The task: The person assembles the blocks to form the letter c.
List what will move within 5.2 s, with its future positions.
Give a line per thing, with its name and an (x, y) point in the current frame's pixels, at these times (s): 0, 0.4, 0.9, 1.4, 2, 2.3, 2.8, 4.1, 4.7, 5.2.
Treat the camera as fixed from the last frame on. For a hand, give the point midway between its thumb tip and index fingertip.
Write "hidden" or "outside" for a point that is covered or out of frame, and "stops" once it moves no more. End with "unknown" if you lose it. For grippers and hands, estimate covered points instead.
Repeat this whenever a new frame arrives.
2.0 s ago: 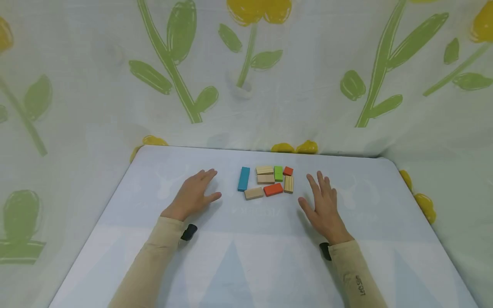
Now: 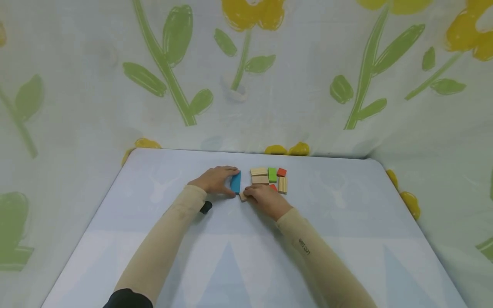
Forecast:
blue rectangular block: (236, 182) (232, 183) (217, 188) (208, 207) (205, 207) (205, 207) (205, 207) (210, 205) stops
plain wooden block: (244, 196) (243, 196) (243, 196) (243, 197) (242, 197) (241, 197) (236, 196) (220, 184) stops
left hand: (236, 184) (232, 184) (217, 189) (207, 208) (203, 209) (203, 211) (203, 211) (208, 207) stops
right hand: (244, 198) (244, 197) (244, 198) (244, 198) (243, 199) (242, 199) (238, 199) (220, 187) stops

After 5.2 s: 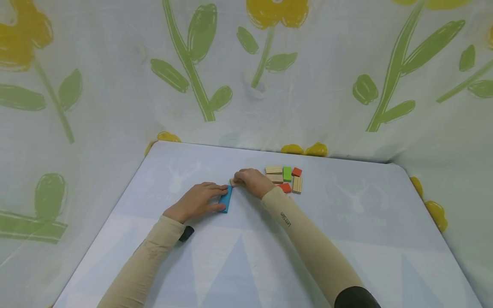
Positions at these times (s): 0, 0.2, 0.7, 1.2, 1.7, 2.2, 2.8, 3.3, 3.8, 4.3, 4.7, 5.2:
red rectangular block: (285, 188) (285, 188) (285, 188) (285, 188) (285, 188) (279, 191) (279, 193) (279, 192) (278, 192) (277, 194) (272, 194) (256, 201)
right hand: (233, 183) (233, 183) (233, 183) (238, 183) (268, 179) (275, 193) (276, 194) (275, 194) (275, 195) (276, 197) (267, 195) (250, 203)

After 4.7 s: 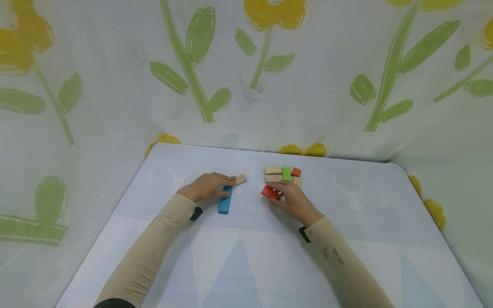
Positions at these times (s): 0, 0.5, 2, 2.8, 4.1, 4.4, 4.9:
red rectangular block: (270, 193) (255, 201) (240, 215) (232, 224) stops
right hand: (266, 195) (250, 203) (240, 219) (232, 228) (237, 219) (253, 202) (269, 189)

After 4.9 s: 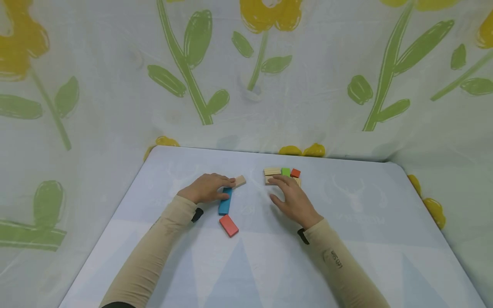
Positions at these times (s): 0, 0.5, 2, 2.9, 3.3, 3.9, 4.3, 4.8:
plain wooden block: (270, 181) (270, 181) (268, 183) (269, 191) (273, 188) (267, 198) (259, 217) (251, 232)
right hand: (268, 190) (270, 184) (267, 188) (270, 192) (272, 189) (266, 200) (258, 220) (249, 235)

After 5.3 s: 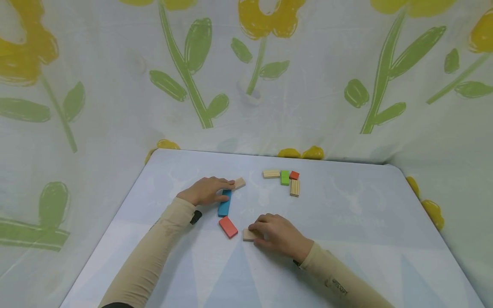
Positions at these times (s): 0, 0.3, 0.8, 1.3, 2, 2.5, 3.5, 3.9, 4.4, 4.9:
right hand: (249, 238) (247, 239) (245, 239) (244, 239) (244, 240) (245, 237) (264, 217) (268, 205) (269, 191) (269, 180)

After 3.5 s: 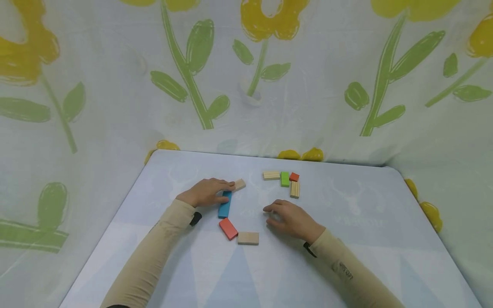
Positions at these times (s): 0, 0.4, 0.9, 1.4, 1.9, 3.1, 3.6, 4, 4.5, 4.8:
striped wooden block: (271, 175) (271, 175) (271, 175) (271, 175) (270, 175) (266, 176) (266, 176) (262, 178) (252, 181) (249, 183)
right hand: (265, 219) (269, 206) (269, 193) (269, 181) (266, 175) (266, 177) (265, 177) (262, 177) (251, 182) (249, 185)

